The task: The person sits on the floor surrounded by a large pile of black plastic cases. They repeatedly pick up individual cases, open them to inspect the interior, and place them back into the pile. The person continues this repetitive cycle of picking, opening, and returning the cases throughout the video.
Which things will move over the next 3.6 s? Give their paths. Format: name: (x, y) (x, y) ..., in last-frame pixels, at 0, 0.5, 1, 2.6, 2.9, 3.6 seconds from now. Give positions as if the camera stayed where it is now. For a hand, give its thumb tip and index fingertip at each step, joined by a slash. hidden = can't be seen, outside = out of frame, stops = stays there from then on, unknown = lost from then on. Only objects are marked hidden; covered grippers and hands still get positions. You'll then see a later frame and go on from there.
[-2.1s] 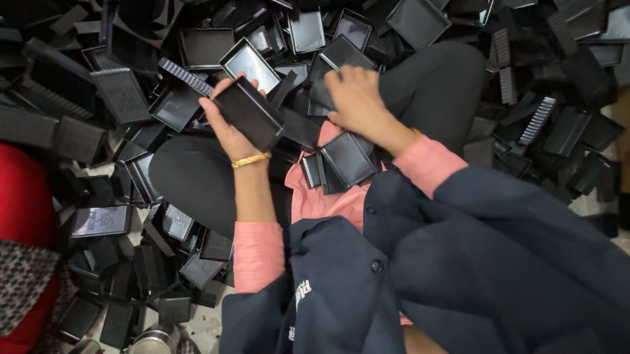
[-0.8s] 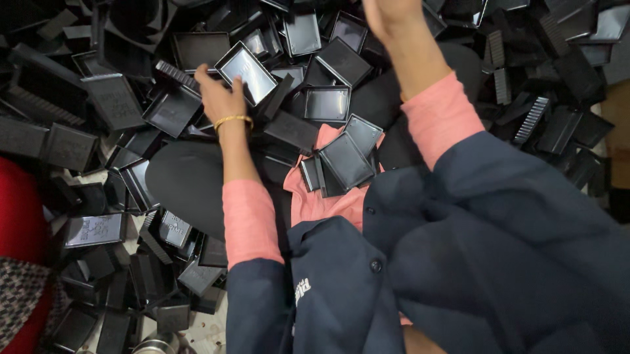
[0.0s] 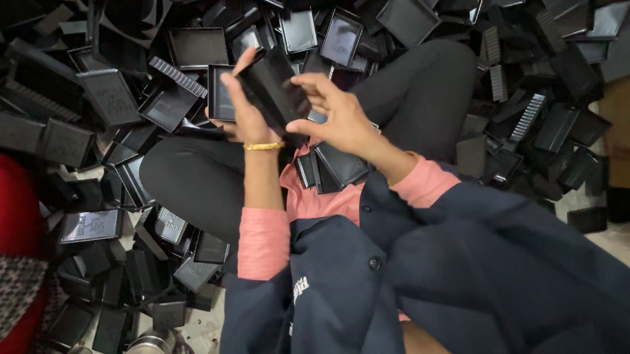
glossy black case tray: (262, 93) (270, 114) hidden hidden hidden hidden
black embossed case lid: (283, 87) (276, 130) hidden hidden hidden hidden
black ribbed plastic case half: (222, 91) (222, 91) (228, 82) (273, 106) hidden hidden
black plastic case lid: (322, 100) (322, 100) (322, 100) (280, 124) hidden hidden
black plastic case lid: (343, 163) (343, 163) (343, 163) (343, 163) (343, 163) (319, 101)
left hand: (223, 77)/(248, 51) (214, 92)/(241, 106) (260, 78)/(248, 86) (223, 91)/(238, 91) (305, 139)/(308, 109) (269, 102)/(292, 88)
right hand: (295, 125)/(299, 77) (299, 141)/(302, 118) unknown

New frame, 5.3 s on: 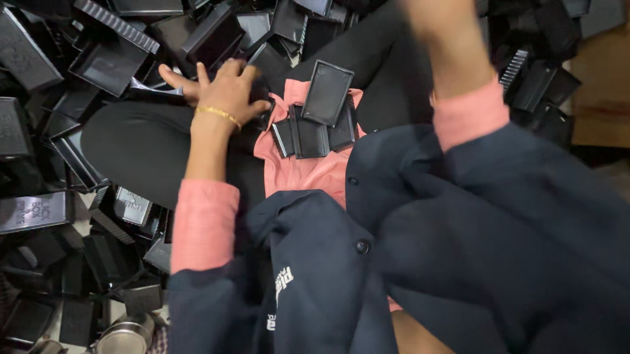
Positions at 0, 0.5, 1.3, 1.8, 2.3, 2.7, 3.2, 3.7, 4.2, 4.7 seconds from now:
black plastic case lid: (328, 92) (311, 66) (297, 78) (281, 104) hidden hidden hidden hidden hidden hidden
black ribbed plastic case half: (264, 74) (232, 37) (278, 86) (272, 88) hidden hidden hidden hidden hidden hidden
black ribbed plastic case half: hidden hidden (228, 95) (232, 95) (235, 95) (197, 87) (268, 83) (292, 107) hidden hidden
black embossed case lid: (343, 126) (343, 126) (343, 126) (343, 126) (343, 126) (338, 135) (293, 85) (303, 107) hidden hidden
black ribbed plastic case half: hidden hidden hidden hidden hidden hidden hidden hidden (245, 94) (213, 52)
left hand: (267, 102)/(255, 70) (257, 67)/(229, 21) (239, 61)/(267, 48) (217, 56)/(245, 75) (284, 99)/(272, 93) (181, 93)/(152, 34) (230, 61)/(250, 28) (252, 67)/(281, 62) (212, 49)/(219, 43) (231, 65)/(232, 58)
right hand: (340, 55)/(341, 35) (337, 74)/(339, 60) (303, 105)/(307, 55) (299, 115)/(302, 87) (340, 72)/(316, 54) (362, 135)/(325, 133) (294, 110)/(298, 55) (294, 107)/(286, 96) (303, 50)/(304, 19) unknown

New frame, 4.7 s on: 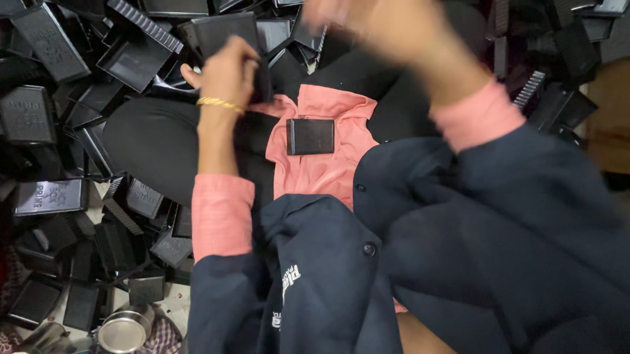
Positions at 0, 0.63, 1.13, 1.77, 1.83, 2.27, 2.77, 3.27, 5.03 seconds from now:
black plastic case lid: (310, 137) (285, 87) (292, 107) hidden hidden hidden hidden hidden hidden
black ribbed plastic case half: (231, 54) (259, 84) (286, 100) hidden hidden hidden hidden hidden hidden
black plastic case half: hidden hidden (274, 32) (274, 32) (274, 32) (271, 26) outside (243, 43) hidden
black plastic case lid: hidden hidden hidden hidden hidden (308, 24) (300, 16) (272, 38) hidden
left hand: (248, 67)/(249, 61) (218, 58)/(245, 33) (244, 65)/(259, 63) (273, 39)/(270, 29) (280, 44)/(279, 27) (282, 30)/(278, 28) outside (227, 60)/(229, 24) (273, 132)/(267, 129)

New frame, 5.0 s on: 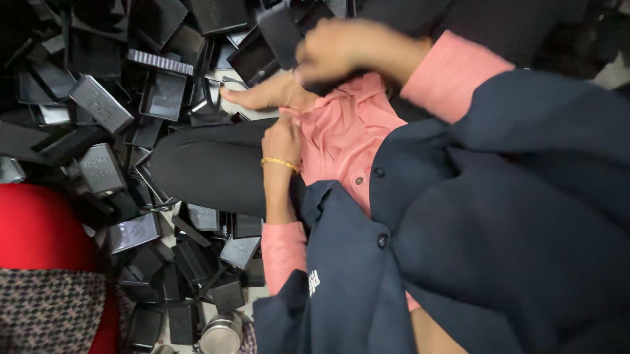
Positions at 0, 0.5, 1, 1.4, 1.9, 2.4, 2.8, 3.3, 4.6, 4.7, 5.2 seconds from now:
black plastic case half: hidden hidden (253, 51) (253, 51) (253, 51) (262, 49) (292, 17) (274, 32) (301, 43) (290, 39) hidden
black ribbed plastic case half: hidden hidden hidden hidden hidden outside outside (287, 44) (306, 50) (293, 44) hidden
left hand: (299, 119)/(293, 119) (217, 150)/(224, 128) (265, 137)/(235, 93) (249, 216)/(239, 156) (325, 130)/(308, 105) (287, 62)/(265, 43) (266, 26)/(264, 15) (240, 29)/(261, 18) (261, 23)/(273, 38) (262, 18)/(265, 46) outside
right hand: (311, 71)/(312, 49) (370, 70)/(367, 51) outside (500, 84)/(496, 78) (328, 42)/(341, 27) outside outside (291, 69)/(294, 31) (312, 49)/(300, 51) (316, 48)/(307, 49) outside

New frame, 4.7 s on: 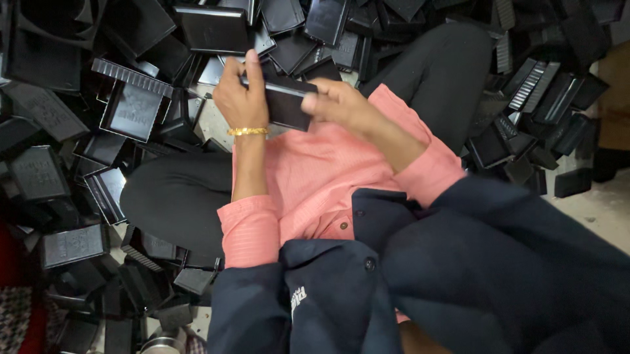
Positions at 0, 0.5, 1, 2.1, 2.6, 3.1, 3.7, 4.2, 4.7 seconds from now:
black ribbed plastic case half: (212, 29) (212, 29) (139, 24) (235, 71) (262, 99) hidden hidden hidden hidden
black case tray with ribbed edge: (132, 102) (132, 102) (132, 102) (132, 102) (132, 102) (129, 95) (216, 57) (255, 84) (251, 84)
black plastic case lid: hidden hidden hidden (293, 28) (293, 28) (293, 28) (301, 40) (271, 82) (263, 90)
left hand: (252, 57)/(251, 80) (183, 15)/(178, 6) (165, 52)/(135, 29) (184, 54)/(218, 27) (200, 51)/(246, 62) (133, 49)/(135, 53) (186, 66)/(186, 36) (222, 61)/(246, 34) (187, 47)/(211, 60)
right hand: (304, 106)/(295, 97) (292, 41)/(292, 30) (253, 75)/(198, 17) (269, 125)/(258, 68) (275, 117)/(262, 90) (256, 23)/(261, 15) (310, 71)/(296, 17) (269, 104)/(269, 72) (277, 88)/(288, 56)

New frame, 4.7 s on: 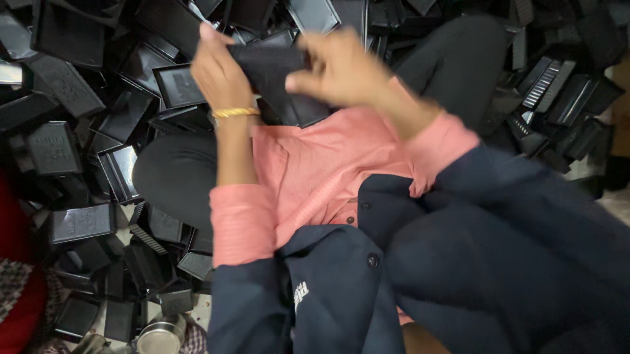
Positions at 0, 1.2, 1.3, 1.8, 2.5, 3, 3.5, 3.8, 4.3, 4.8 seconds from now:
black plastic case tray: (180, 86) (271, 51) (286, 40) (295, 42) hidden hidden hidden hidden hidden hidden
black ribbed plastic case half: hidden hidden hidden hidden hidden outside (312, 9) (275, 61) (267, 66) (275, 59)
glossy black case lid: hidden hidden hidden hidden hidden hidden hidden outside outside (301, 13)
left hand: (206, 30)/(227, 46) (242, 29)/(254, 5) (255, 26)/(267, 3) outside/(256, 22) outside (241, 6)/(249, 4) (249, 18)/(259, 16) (241, 40)/(258, 32) (228, 32)/(246, 24) (237, 25)/(256, 16)
right hand: (291, 74)/(304, 44) (283, 78)/(294, 27) (289, 79)/(297, 30) (313, 49)/(319, 30) outside (303, 29)/(301, 2) (333, 8)/outside (308, 87)/(306, 80) (332, 18)/(326, 5) (314, 5)/outside

